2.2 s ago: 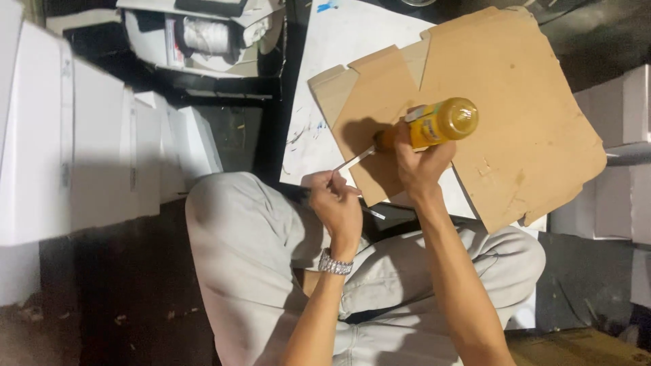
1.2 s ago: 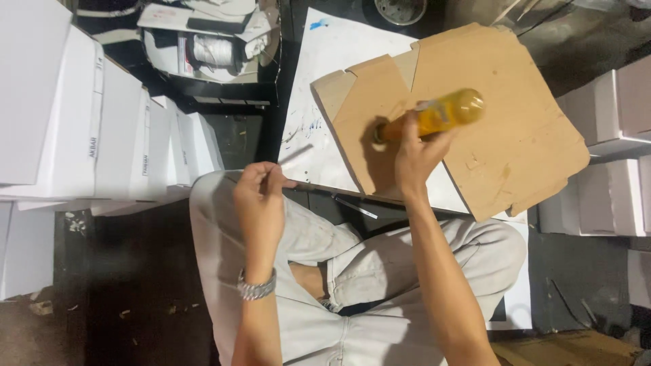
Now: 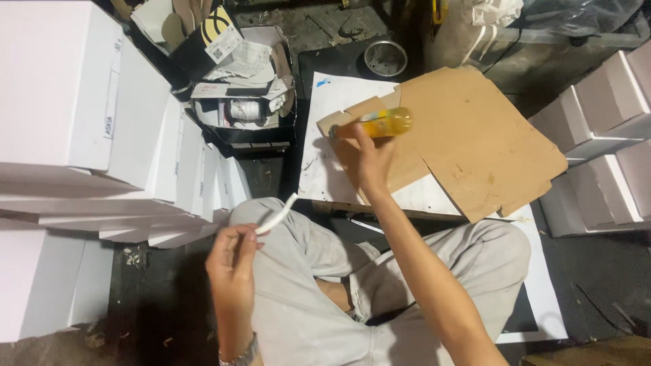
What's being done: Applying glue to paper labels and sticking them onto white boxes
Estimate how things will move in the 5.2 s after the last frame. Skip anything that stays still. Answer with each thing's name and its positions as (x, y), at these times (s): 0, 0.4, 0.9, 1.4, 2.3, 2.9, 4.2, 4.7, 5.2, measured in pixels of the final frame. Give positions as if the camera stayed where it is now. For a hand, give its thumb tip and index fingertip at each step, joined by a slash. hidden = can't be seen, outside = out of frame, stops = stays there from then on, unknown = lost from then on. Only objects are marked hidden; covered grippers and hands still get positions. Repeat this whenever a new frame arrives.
glue bottle with yellow label: (374, 124) (302, 117) (306, 115) (298, 103) (306, 103) stops
white paper label strip: (279, 216) (270, 225) (272, 223) (275, 221) (286, 228) (276, 232) (410, 269) (399, 326) (401, 340)
white lidded box: hidden hidden hidden hidden outside outside (385, 313) (397, 315) (397, 315)
left hand: (251, 235)/(254, 233) (248, 238)/(252, 238) (251, 234)/(256, 235) (254, 232)/(259, 235) (267, 234)/(269, 243) (252, 242)/(250, 245) (366, 275)/(366, 283) (366, 321)/(353, 287) (377, 343)/(344, 273)
right hand: (358, 126)/(373, 120) (308, 120)/(298, 108) (306, 133)/(305, 90) (303, 121)/(295, 84) (639, 179)/outside outside (413, 268)/(398, 239) (437, 284)/(409, 271) (426, 305)/(384, 295)

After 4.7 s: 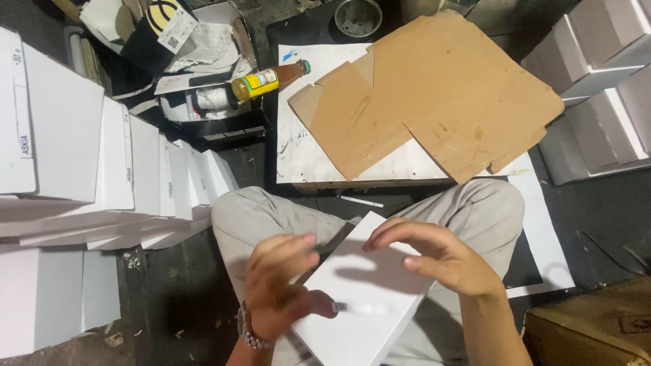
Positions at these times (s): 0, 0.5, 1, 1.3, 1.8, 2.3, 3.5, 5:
white paper label strip: (364, 308) (357, 325) (341, 322) (334, 321) (323, 323) (335, 323) (465, 210) (420, 222)
white lidded box: (356, 290) (356, 290) (356, 290) (356, 290) (356, 290) (356, 290) (367, 302) (430, 293)
left hand: (332, 306)/(314, 274) (339, 329)/(289, 265) (315, 330)/(249, 290) (304, 330)/(238, 292) (301, 330)/(236, 292) (308, 331)/(239, 295) (313, 349)/(300, 296) unknown
right hand: (403, 260)/(377, 248) (384, 286)/(349, 278) (368, 310)/(341, 313) (366, 313)/(359, 319) (374, 298)/(371, 298) (366, 306)/(356, 315) (484, 233)/(482, 231) (405, 278)/(409, 242)

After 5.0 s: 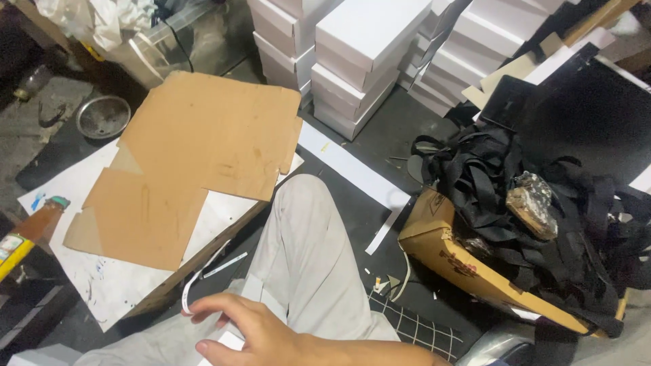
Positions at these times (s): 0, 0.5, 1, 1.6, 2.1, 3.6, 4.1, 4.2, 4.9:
white paper label strip: (189, 287) (150, 288) outside outside outside outside outside outside outside
white lidded box: (232, 341) outside outside outside outside outside outside outside outside
right hand: (204, 347)/(194, 311) (172, 333)/(165, 307) outside outside (196, 341)/(208, 345) (206, 343)/(218, 335) (204, 346)/(219, 342) stops

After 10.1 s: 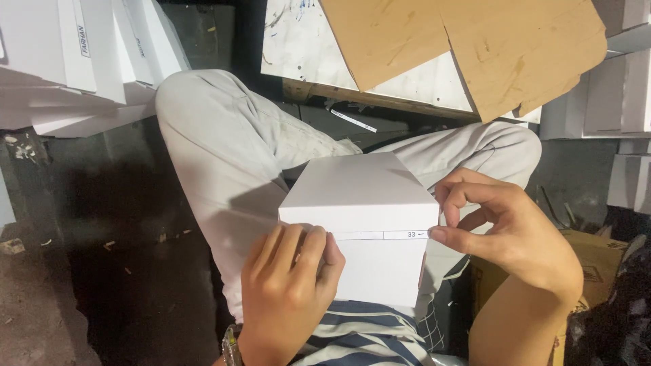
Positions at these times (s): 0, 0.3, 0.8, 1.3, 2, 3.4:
white paper label strip: (373, 235) (373, 235) (378, 234) (424, 234) (480, 260) (460, 250)
white lidded box: (362, 230) (362, 230) (364, 233) (406, 243) (460, 261) (432, 257)
left hand: (321, 231)/(319, 243) (323, 232)/(318, 243) (323, 237)/(288, 192) (365, 245)/(355, 207) (417, 277)/(412, 239) (341, 208)/(335, 218)
right hand: (432, 235)/(456, 238) (432, 234)/(456, 237) (439, 230)/(458, 219) (445, 227)/(474, 180) (495, 245)/(513, 196) (557, 242)/(539, 261)

